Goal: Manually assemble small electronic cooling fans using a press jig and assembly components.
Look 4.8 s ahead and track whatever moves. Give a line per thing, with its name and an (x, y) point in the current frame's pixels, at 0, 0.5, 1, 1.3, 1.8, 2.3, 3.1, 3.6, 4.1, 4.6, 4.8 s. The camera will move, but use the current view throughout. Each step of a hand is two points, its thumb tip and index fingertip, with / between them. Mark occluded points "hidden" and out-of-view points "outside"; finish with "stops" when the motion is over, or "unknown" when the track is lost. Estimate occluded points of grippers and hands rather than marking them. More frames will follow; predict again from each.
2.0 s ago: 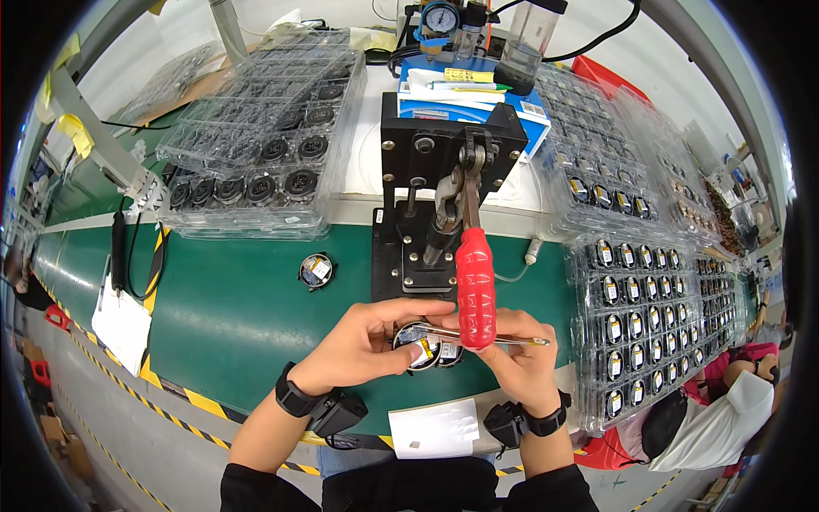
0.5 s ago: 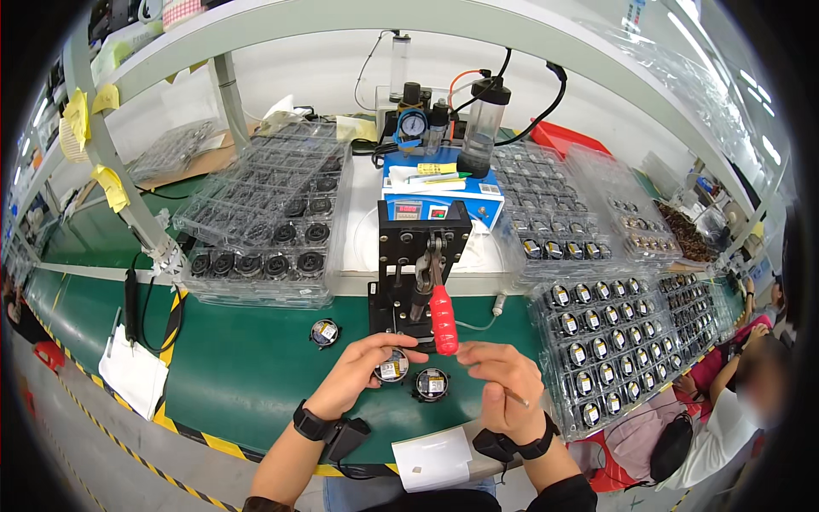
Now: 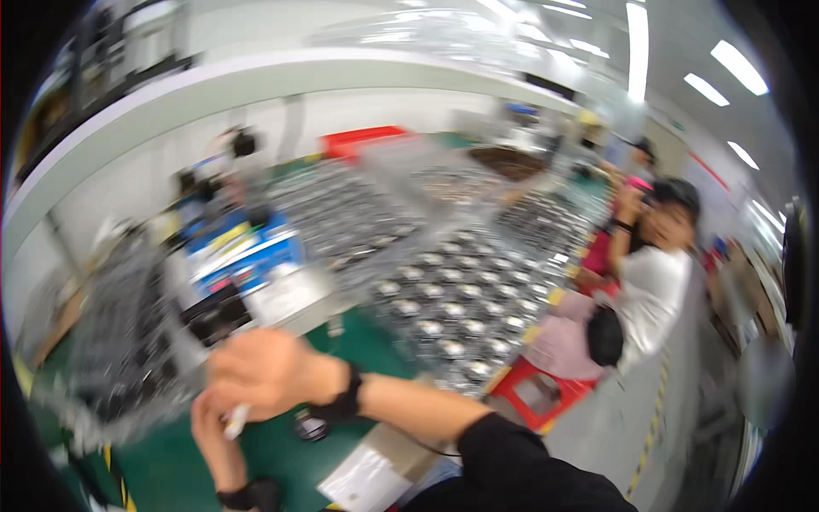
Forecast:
round black fan with white and yellow label: (252, 411) (239, 400) (242, 396) hidden hidden hidden (274, 430) (264, 435) (383, 387) hidden hidden
metal tweezers: (237, 420) (132, 254) (124, 249) (119, 247) (126, 252) (188, 338) (289, 425) (283, 447) (418, 408) (539, 237) (518, 259)
press lever with red handle: hidden hidden hidden hidden hidden (230, 363) (246, 378) stops
left hand: (213, 403)/(215, 388) (245, 406)/(221, 381) (262, 395)/(237, 378) (261, 394)/(234, 382) (260, 378)/(237, 364) (231, 414)/(231, 402) (270, 428)/(264, 420) (263, 432)/(250, 431) (268, 446)/(245, 423) (224, 428)/(201, 400) (231, 437)/(207, 407)
right hand: (227, 406)/(232, 386) (149, 258)/(165, 263) (135, 265)/(143, 252) (137, 253)/(143, 247) (147, 243)/(158, 252) (213, 401)/(216, 386) (287, 433)/(284, 413) (277, 436)/(276, 422) (398, 393)/(402, 376) (530, 247)/(535, 243) (518, 250)/(523, 243)

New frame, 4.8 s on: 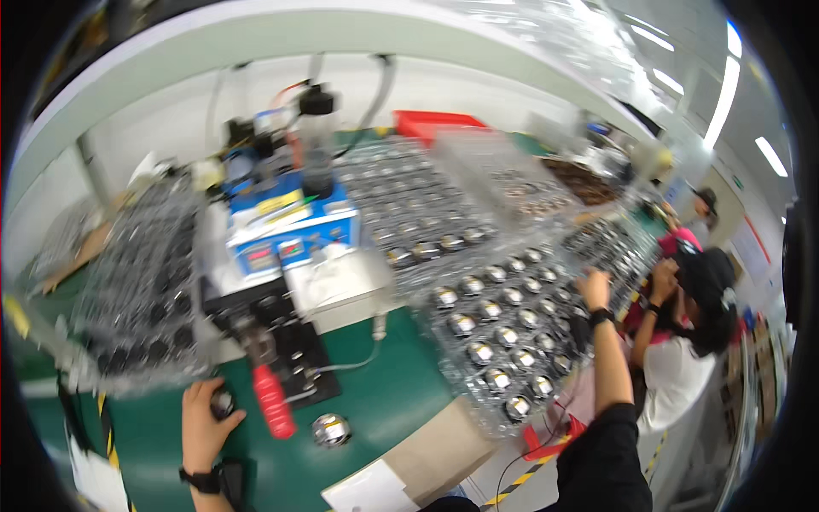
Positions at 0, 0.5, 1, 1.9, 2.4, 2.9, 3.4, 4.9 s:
round black fan with white and yellow label: (223, 403) (227, 398) (281, 402) (291, 405) stops
metal tweezers: (577, 291) (398, 421) (324, 410) (330, 427) (313, 423) (310, 422) (322, 399) (333, 403)
left hand: (238, 418)/(218, 383) (237, 415)/(217, 390) (292, 428)/(278, 381) (300, 430)/(290, 382) (295, 422)/(289, 380) (296, 422)/(291, 381) (299, 424)/(294, 384) (286, 418)/(287, 383)
right hand: (576, 278)/(582, 272) (384, 420)/(387, 436) (327, 413)/(335, 397) (324, 432)/(330, 429) (323, 432)/(322, 431) (322, 431)/(322, 431) (335, 392)/(335, 389) (334, 390)/(337, 379)

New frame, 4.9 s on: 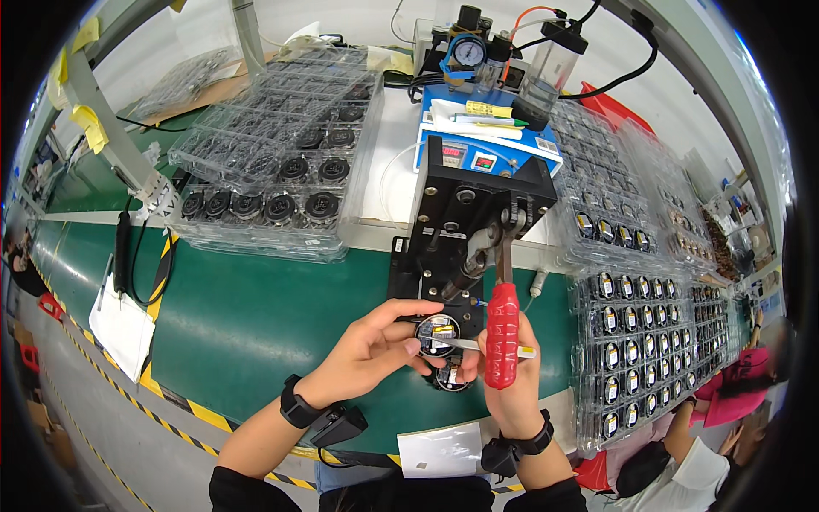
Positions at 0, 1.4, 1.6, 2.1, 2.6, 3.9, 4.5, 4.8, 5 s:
round black fan with white and yellow label: (438, 334) (430, 335) (415, 353) (420, 356) (423, 359) (423, 361) (417, 362) (413, 367) (413, 368)
metal tweezers: (476, 346) (507, 346) (538, 335) (474, 359) (481, 359) (483, 360) (484, 362) (477, 363) (474, 362)
left hand: (418, 343)/(438, 304) (413, 338)/(423, 306) (407, 341)/(430, 319) (424, 362)/(442, 324) (426, 367)/(448, 325) (429, 363)/(450, 325) (424, 364)/(448, 326) (420, 369)/(446, 333) (422, 371)/(447, 334)
right hand: (488, 333)/(491, 321) (516, 329)/(519, 340) (531, 326)/(532, 321) (462, 365)/(471, 351) (466, 364)/(474, 349) (467, 364)/(478, 348) (470, 366)/(476, 351) (467, 369)/(472, 355) (464, 368)/(467, 353)

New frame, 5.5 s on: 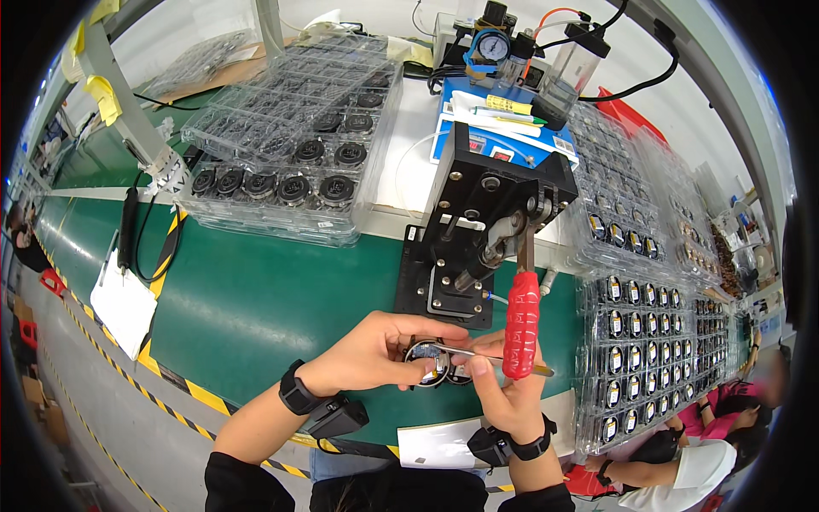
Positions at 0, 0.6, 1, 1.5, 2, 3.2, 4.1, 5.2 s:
round black fan with white and yellow label: (426, 364) (416, 349) (391, 268) (394, 286) hidden hidden hidden hidden
metal tweezers: (491, 360) (511, 343) (516, 422) hidden hidden hidden hidden hidden
press lever with red handle: (521, 325) (521, 325) (521, 325) (605, 186) hidden (520, 324) stops
left hand: (432, 371)/(460, 334) (427, 355)/(450, 313) (397, 297)/(398, 247) (400, 308)/(395, 263) (407, 298)/(400, 264) (379, 275)/(384, 254) (402, 343)/(404, 326) (417, 328)/(427, 324)
right hand: (473, 362)/(473, 351) (500, 338)/(498, 339) (516, 357)/(514, 363) (523, 112)/(562, 182) (464, 41)/(466, 58) (446, 347)/(501, 317) (440, 385)/(448, 370) (696, 322)/(701, 325)

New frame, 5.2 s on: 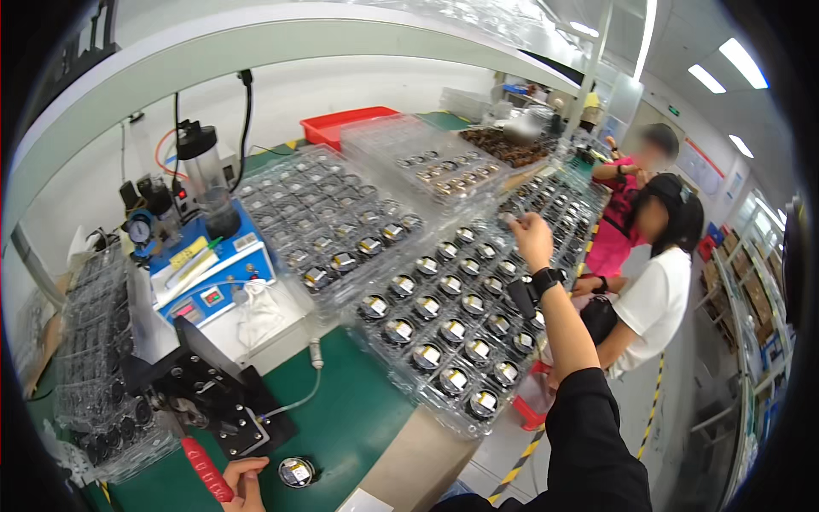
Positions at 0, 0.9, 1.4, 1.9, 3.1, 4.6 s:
metal tweezers: hidden (356, 465) outside hidden hidden hidden
left hand: (254, 471)/(260, 462) (317, 484)/(293, 450) (318, 483)/(296, 448) (322, 483)/(300, 449) (321, 489)/(304, 452) (315, 494)/(295, 457)
right hand: (513, 226)/(522, 222) (333, 435)/(346, 427) unknown

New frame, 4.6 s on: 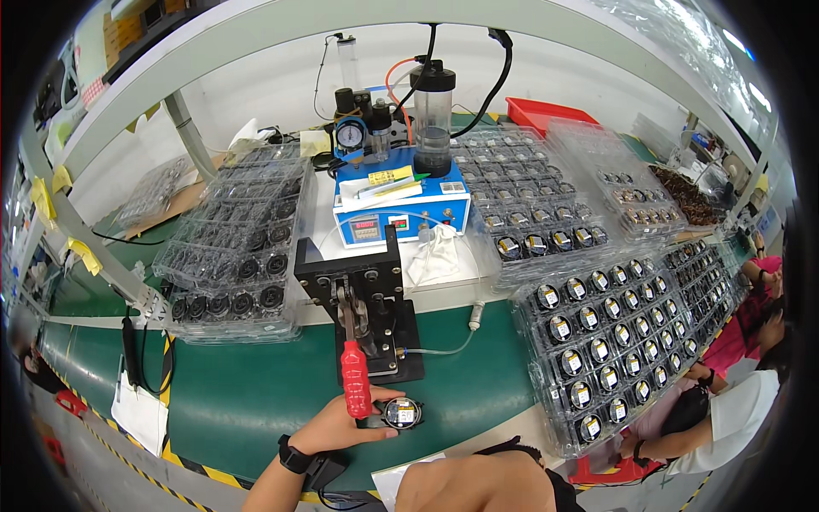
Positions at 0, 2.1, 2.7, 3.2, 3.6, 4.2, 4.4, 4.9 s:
round black fan with white and yellow label: (402, 413) (411, 412) (403, 411) (391, 406) (382, 402) (367, 395) (365, 367) hidden
metal tweezers: hidden hidden (516, 504) (375, 432) (371, 426) (309, 286) (296, 168) (312, 166)
press lever with red handle: (354, 379) (354, 379) (354, 379) (359, 379) (360, 379) (349, 243) (349, 182) (361, 184)
left hand: (395, 437)/(400, 396) (402, 435)/(410, 395) (400, 435)/(402, 393) (409, 436)/(402, 401) (409, 435)/(399, 399) (370, 417)/(365, 380) (374, 385)/(356, 355) (399, 372)/(368, 335)

